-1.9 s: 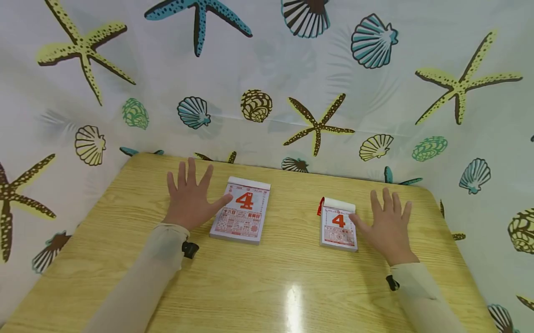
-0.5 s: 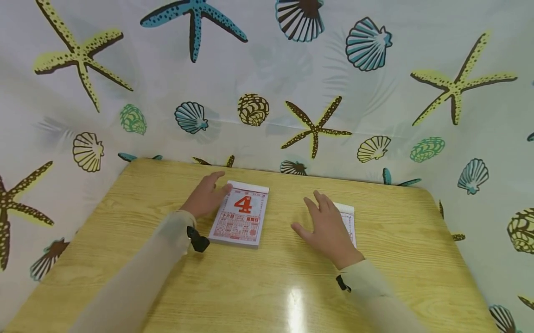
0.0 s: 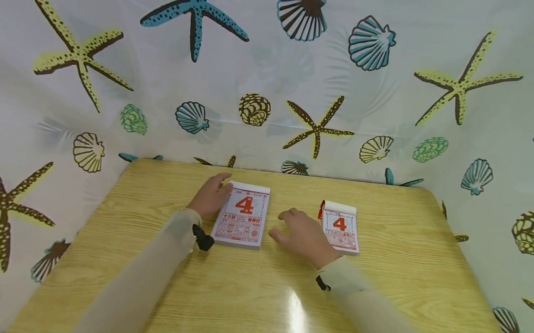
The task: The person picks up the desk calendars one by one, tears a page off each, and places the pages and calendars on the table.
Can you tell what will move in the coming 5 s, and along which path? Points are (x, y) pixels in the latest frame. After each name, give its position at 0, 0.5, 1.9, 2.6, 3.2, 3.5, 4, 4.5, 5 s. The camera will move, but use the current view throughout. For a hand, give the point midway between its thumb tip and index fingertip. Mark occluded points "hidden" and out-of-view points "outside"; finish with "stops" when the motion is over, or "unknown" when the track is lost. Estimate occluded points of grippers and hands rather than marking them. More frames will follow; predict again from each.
large tear-off desk calendar: (242, 215) (242, 214) (242, 216) (243, 220) (248, 227) (248, 227) (250, 227) (253, 229) (255, 230)
calendar page with red 4: (241, 217) (242, 216) (242, 218) (243, 222) (248, 229) (248, 229) (250, 229) (253, 232) (255, 231)
left hand: (222, 177) (220, 179) (221, 186) (221, 189) (223, 190) (224, 190) (229, 190) stops
right hand: (260, 219) (238, 231) (240, 232) (243, 236) (246, 244) (236, 244) stops

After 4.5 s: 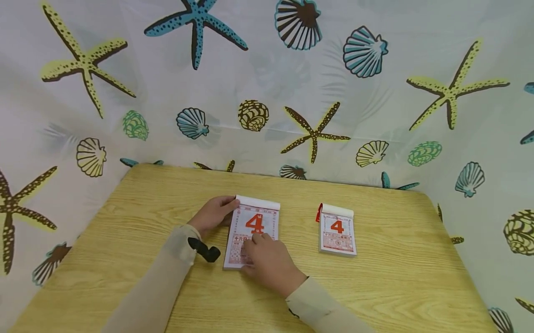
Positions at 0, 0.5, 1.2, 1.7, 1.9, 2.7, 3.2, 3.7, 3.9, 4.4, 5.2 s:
large tear-off desk calendar: (252, 232) (254, 233) (254, 232) (255, 232) (256, 231) (259, 228) (262, 236) (261, 237) (262, 238) (264, 240) (269, 232)
calendar page with red 4: (252, 235) (254, 234) (255, 233) (254, 229) (254, 228) (255, 223) (259, 221) (264, 221) (268, 220) (273, 214) (267, 215)
left hand: (229, 195) (231, 196) (230, 195) (231, 194) (231, 192) (233, 193) (233, 206) (240, 204) (241, 206) (244, 202) (243, 202)
right hand: (234, 250) (237, 248) (237, 252) (243, 233) (240, 229) (247, 224) (249, 213) (244, 216) (249, 218) (251, 209) (255, 207)

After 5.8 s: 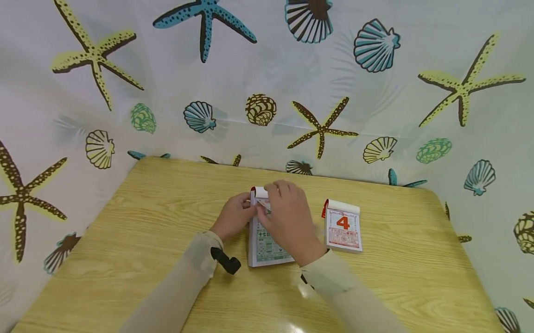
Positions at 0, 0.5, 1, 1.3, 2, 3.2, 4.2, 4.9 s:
calendar page with red 4: (264, 204) (265, 202) (269, 203) (265, 203) (270, 205) (275, 206) (282, 206) (286, 213)

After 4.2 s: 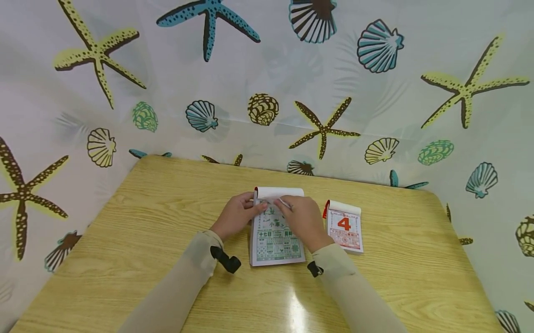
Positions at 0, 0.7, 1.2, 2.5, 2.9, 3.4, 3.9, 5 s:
calendar page with red 4: (284, 206) (288, 214) (284, 208) (295, 214) (294, 213) (295, 213) (297, 214) (296, 221)
right hand: (259, 198) (262, 197) (260, 203) (264, 198) (268, 197) (273, 196) stops

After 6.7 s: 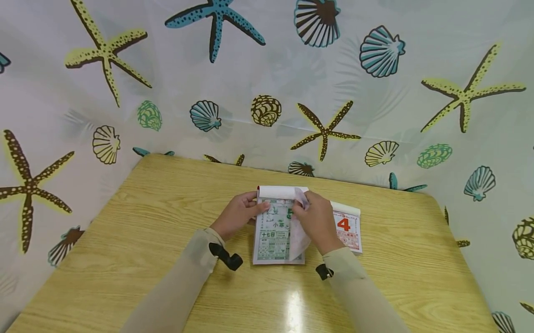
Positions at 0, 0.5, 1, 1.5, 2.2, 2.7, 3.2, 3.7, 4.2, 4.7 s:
large tear-off desk calendar: (280, 225) (278, 224) (272, 222) (265, 222) (252, 219) (246, 219) (242, 217) (239, 217) (235, 216) (228, 212)
calendar page with red 4: (298, 227) (306, 227) (320, 222) (308, 226) (291, 212) (289, 226) (290, 224) (289, 226) (289, 224) (277, 224)
left hand: (257, 196) (254, 196) (248, 195) (240, 195) (229, 193) (224, 192) (221, 191) (219, 190) (213, 188) (209, 182)
right hand: (281, 201) (284, 202) (299, 200) (290, 211) (276, 216) (281, 224) (278, 231) (276, 222) (270, 227) (262, 224)

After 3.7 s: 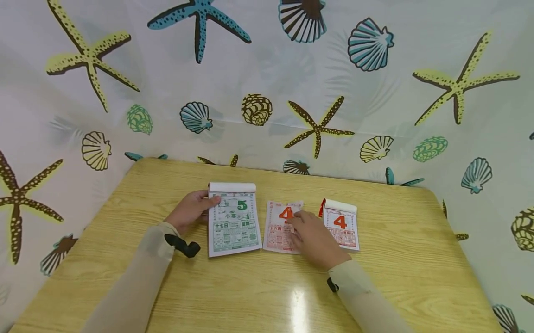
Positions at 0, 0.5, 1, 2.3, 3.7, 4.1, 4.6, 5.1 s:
large tear-off desk calendar: (234, 218) (230, 218) (222, 214) (198, 204) stops
calendar page with red 4: (284, 227) (284, 225) (272, 225) (245, 217) (250, 219) stops
left hand: (213, 192) (207, 190) (202, 184) (182, 181) (248, 185) (256, 190) (261, 194) (267, 201)
right hand: (271, 223) (265, 227) (257, 225) (231, 224) (300, 207) (303, 209) (309, 208) (312, 210)

